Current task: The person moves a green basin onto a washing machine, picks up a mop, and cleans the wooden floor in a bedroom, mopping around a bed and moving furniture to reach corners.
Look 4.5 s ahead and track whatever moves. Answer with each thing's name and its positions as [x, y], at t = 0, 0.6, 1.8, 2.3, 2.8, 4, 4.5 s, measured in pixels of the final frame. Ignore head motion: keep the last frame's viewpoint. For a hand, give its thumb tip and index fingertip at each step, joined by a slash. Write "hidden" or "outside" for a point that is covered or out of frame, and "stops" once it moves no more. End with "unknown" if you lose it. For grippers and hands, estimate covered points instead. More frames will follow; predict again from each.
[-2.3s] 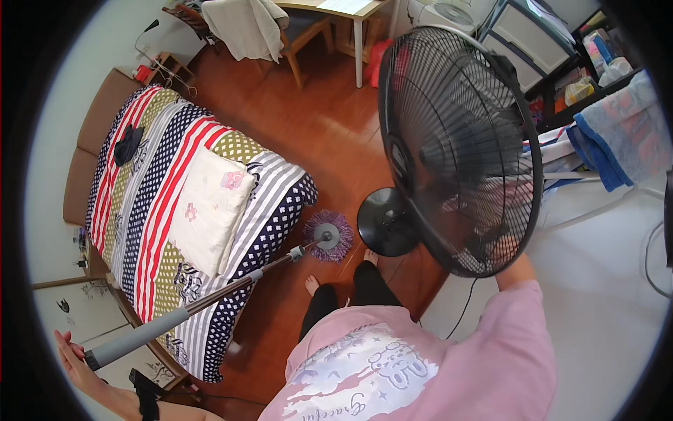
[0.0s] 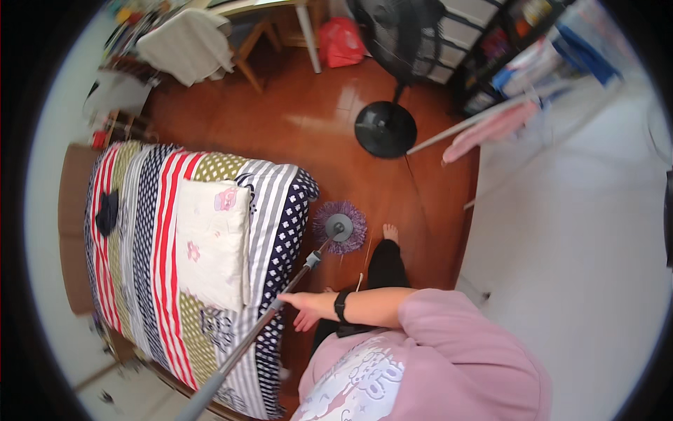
purple spin mop with metal handle: [296, 281] [315, 269] [427, 208] [393, 228] [409, 217] [394, 283] [308, 304]
right hand: [278, 293]/[293, 303] [284, 285]/[289, 286] [414, 221]/[419, 223] [371, 251]/[382, 250] [391, 232]/[395, 233] [373, 285]/[376, 288] [280, 308]/[288, 310]

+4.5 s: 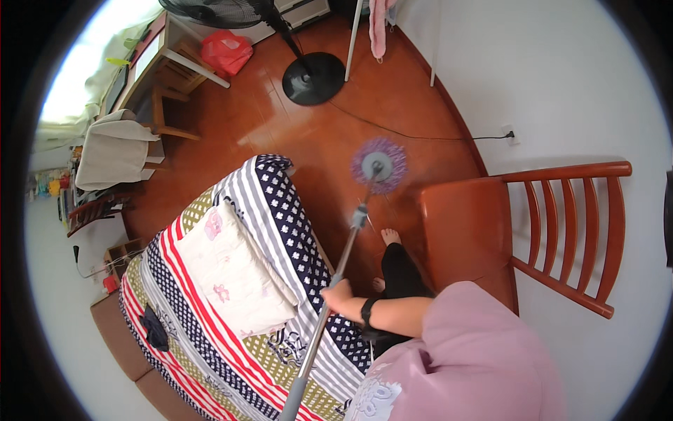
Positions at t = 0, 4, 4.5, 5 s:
red-brown wooden ladder-back chair: [503, 226] [463, 113] [460, 106] [458, 102]
right hand: [330, 282]/[340, 280] [578, 76]/[562, 71] [545, 29]/[536, 31] [548, 32]/[558, 32]

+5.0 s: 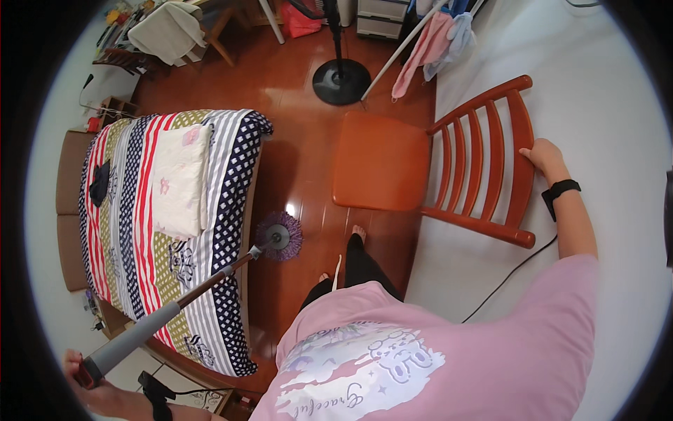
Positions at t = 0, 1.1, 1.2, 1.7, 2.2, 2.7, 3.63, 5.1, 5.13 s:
purple spin mop with metal handle: hidden [245, 310] [268, 311] [355, 317] [287, 327] [265, 390] [273, 382] [272, 405] [273, 403]
red-brown wooden ladder-back chair: [425, 168] [360, 252] stops
right hand: [523, 147]/[536, 153] [220, 290]/[219, 287] [241, 286]/[239, 283] [334, 286]/[335, 282] [281, 328]/[287, 327] [261, 408]/[269, 405] [273, 399]/[278, 396] [260, 418]/[263, 420] [261, 416]/[264, 419]

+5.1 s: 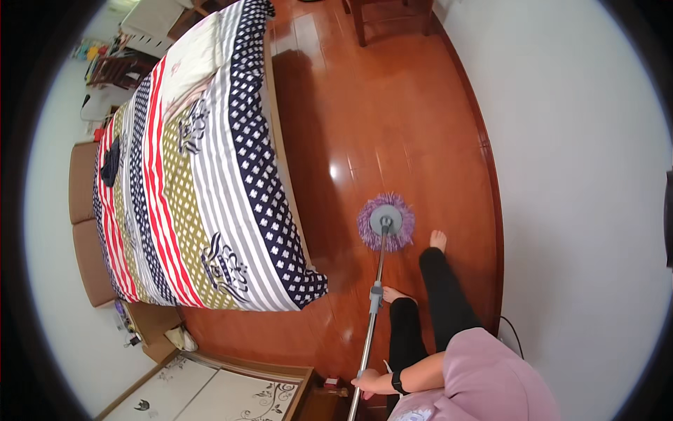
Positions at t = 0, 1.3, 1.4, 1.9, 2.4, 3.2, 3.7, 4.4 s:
purple spin mop with metal handle: [369, 339] [426, 201] [441, 147] [452, 194] [427, 354] [393, 341] [380, 373] [312, 379]
left hand: outside [378, 389]/[381, 405] [400, 357]/[404, 375] [376, 389]/[370, 405] outside outside outside outside
right hand: [352, 378]/[360, 382] [409, 229]/[413, 235] [415, 169]/[418, 176] [418, 210]/[419, 216] [401, 339]/[400, 341] [360, 335]/[362, 339] [365, 369]/[370, 365] [325, 383]/[332, 377]

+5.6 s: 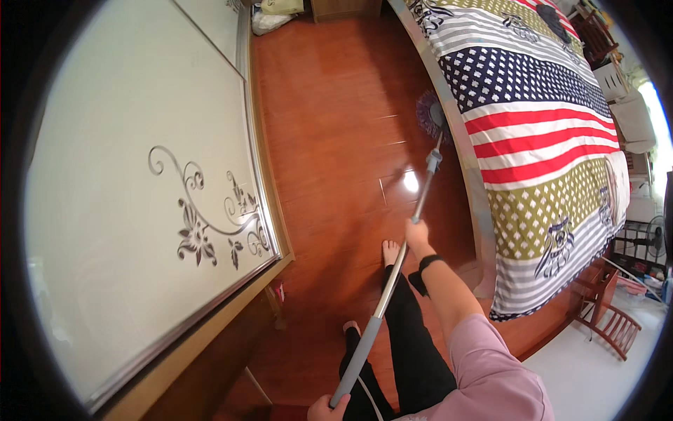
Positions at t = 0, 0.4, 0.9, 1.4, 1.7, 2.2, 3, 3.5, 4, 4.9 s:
purple spin mop with metal handle: [423, 200] [420, 127] [399, 73] [383, 41] [384, 47] [309, 74] [381, 62] [277, 115] [402, 74] [424, 136]
left hand: [346, 399]/[335, 404] [370, 330]/[364, 345] [366, 241]/[359, 261] [366, 162]/[361, 183] [364, 175]/[356, 195] [349, 268]/[361, 286] [375, 270]/[368, 291] [340, 405]/[353, 413] [324, 342]/[316, 359] outside
right hand: [406, 216]/[409, 221] [407, 149]/[413, 155] [396, 102]/[402, 111] [384, 67]/[389, 74] [382, 72]/[388, 80] [308, 91]/[320, 95] [384, 100]/[390, 104] [278, 150]/[292, 153] [401, 129]/[404, 139] [407, 174]/[410, 180]

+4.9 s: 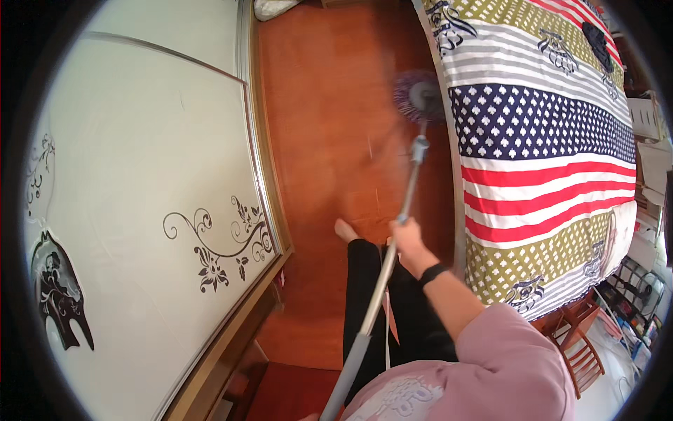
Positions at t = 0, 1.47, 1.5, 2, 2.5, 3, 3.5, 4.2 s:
purple spin mop with metal handle: [409, 194] [364, 291] [344, 296] [305, 321] [393, 319] [295, 340] [391, 333] [279, 371]
left hand: outside/[323, 420] outside outside outside outside outside outside outside
right hand: [390, 219]/[395, 220] [368, 282]/[376, 279] [350, 291]/[359, 289] [297, 329]/[306, 326] [382, 312]/[386, 313] [289, 359]/[298, 356] [389, 323]/[389, 326] [270, 380]/[278, 380]

